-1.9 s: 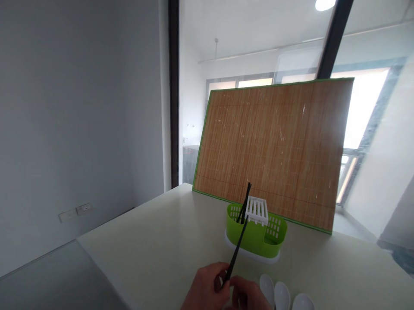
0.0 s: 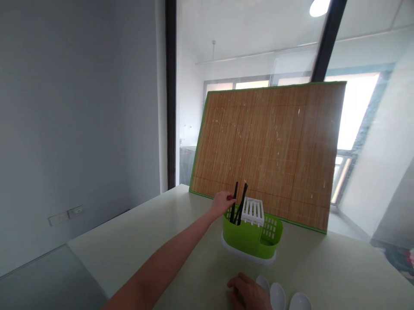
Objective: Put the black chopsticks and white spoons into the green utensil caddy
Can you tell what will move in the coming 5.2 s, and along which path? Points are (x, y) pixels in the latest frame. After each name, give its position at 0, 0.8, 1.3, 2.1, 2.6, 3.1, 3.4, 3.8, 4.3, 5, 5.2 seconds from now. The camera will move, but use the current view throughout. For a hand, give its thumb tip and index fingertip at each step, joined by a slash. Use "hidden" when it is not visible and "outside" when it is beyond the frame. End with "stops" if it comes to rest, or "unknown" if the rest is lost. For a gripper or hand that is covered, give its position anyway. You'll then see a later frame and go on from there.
white plastic spoon: (263, 285) (263, 285) (263, 285) (263, 285) (263, 285) (260, 291) (253, 274) (251, 276) (242, 256) (233, 205) (234, 208)
left hand: (236, 200)/(235, 200) (242, 203)/(241, 203) (241, 204)/(239, 202) (242, 193)/(240, 195) (237, 191)/(236, 186) (235, 245)/(238, 242) (241, 260)/(245, 254) (246, 270)/(249, 260) (239, 249)/(242, 245) (231, 195)/(231, 195) (232, 201)/(231, 200)
right hand: (236, 296)/(229, 289) (236, 298)/(229, 291) (245, 279)/(239, 280) (265, 268)/(260, 270) (268, 270)/(266, 277) (263, 273)/(263, 281) (264, 262)/(262, 253) (262, 268)/(260, 255) (264, 275)/(261, 262) (264, 267)/(261, 256) (267, 264)/(264, 256)

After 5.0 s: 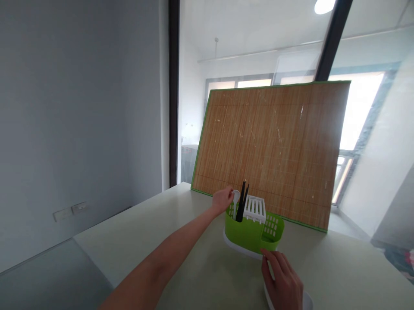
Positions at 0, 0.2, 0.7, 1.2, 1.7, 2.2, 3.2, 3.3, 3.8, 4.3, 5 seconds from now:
white plastic spoon: (268, 297) (268, 297) (268, 297) (272, 296) (258, 264) (250, 254) (235, 203) (235, 204) (235, 206) stops
white plastic spoon: (307, 302) (307, 302) (307, 302) (307, 302) (307, 302) (307, 302) (307, 302) (307, 302) (307, 302) (307, 302) (271, 261)
left hand: (233, 193)/(233, 193) (234, 199)/(233, 198) (233, 198)/(233, 193) (275, 285)/(269, 272) (255, 244)/(254, 243) (250, 244)/(249, 242) (235, 195)/(234, 196) (235, 196)/(233, 198) (236, 201)/(235, 194) (252, 248)/(252, 244) (271, 290)/(266, 291)
right hand: (265, 263)/(262, 252) (268, 260)/(266, 252) (277, 257)/(276, 249) (295, 255)/(295, 248) (253, 264)/(257, 251) (243, 275)/(245, 282) (246, 278)/(242, 274) (247, 278)/(242, 275) (246, 279)/(241, 277) (301, 254)/(302, 252) (293, 254)/(292, 254)

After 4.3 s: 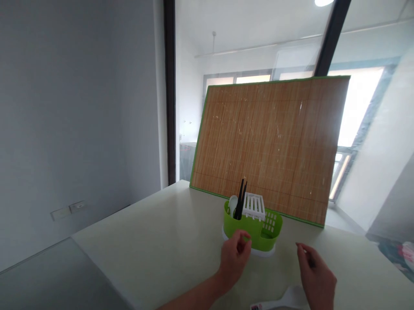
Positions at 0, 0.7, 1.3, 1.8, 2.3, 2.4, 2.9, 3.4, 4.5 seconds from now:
white plastic spoon: (288, 301) (268, 256) (255, 252) (257, 250) (236, 191) (235, 191) (233, 203) (233, 203) (335, 223)
left hand: (250, 244)/(250, 240) (269, 284)/(264, 284) (260, 265)/(256, 265) (253, 251)/(254, 244) (231, 185)/(229, 184) (231, 183)/(229, 183) (231, 199)/(230, 195) (230, 201)/(230, 193) (243, 291)/(239, 290)
right hand: (299, 249)/(299, 246) (290, 249)/(289, 249) (258, 258)/(257, 259) (258, 258)/(257, 260) (257, 259)/(257, 254) (258, 259)/(257, 254) (256, 259)/(254, 256) (255, 259)/(253, 256) (261, 241)/(266, 244)

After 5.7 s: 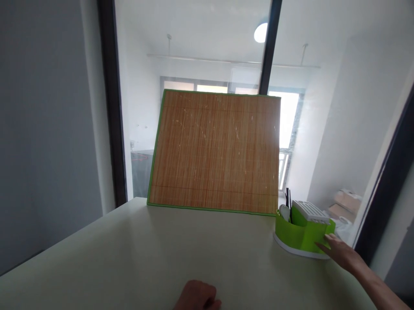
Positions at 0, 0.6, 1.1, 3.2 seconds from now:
left hand: (214, 303)/(207, 309) (215, 304)/outside (216, 303)/(208, 309) (293, 234)/(285, 228)
right hand: (319, 243)/(322, 246) (322, 245)/(325, 239) (228, 298)/(236, 304) (228, 294)/(229, 298)

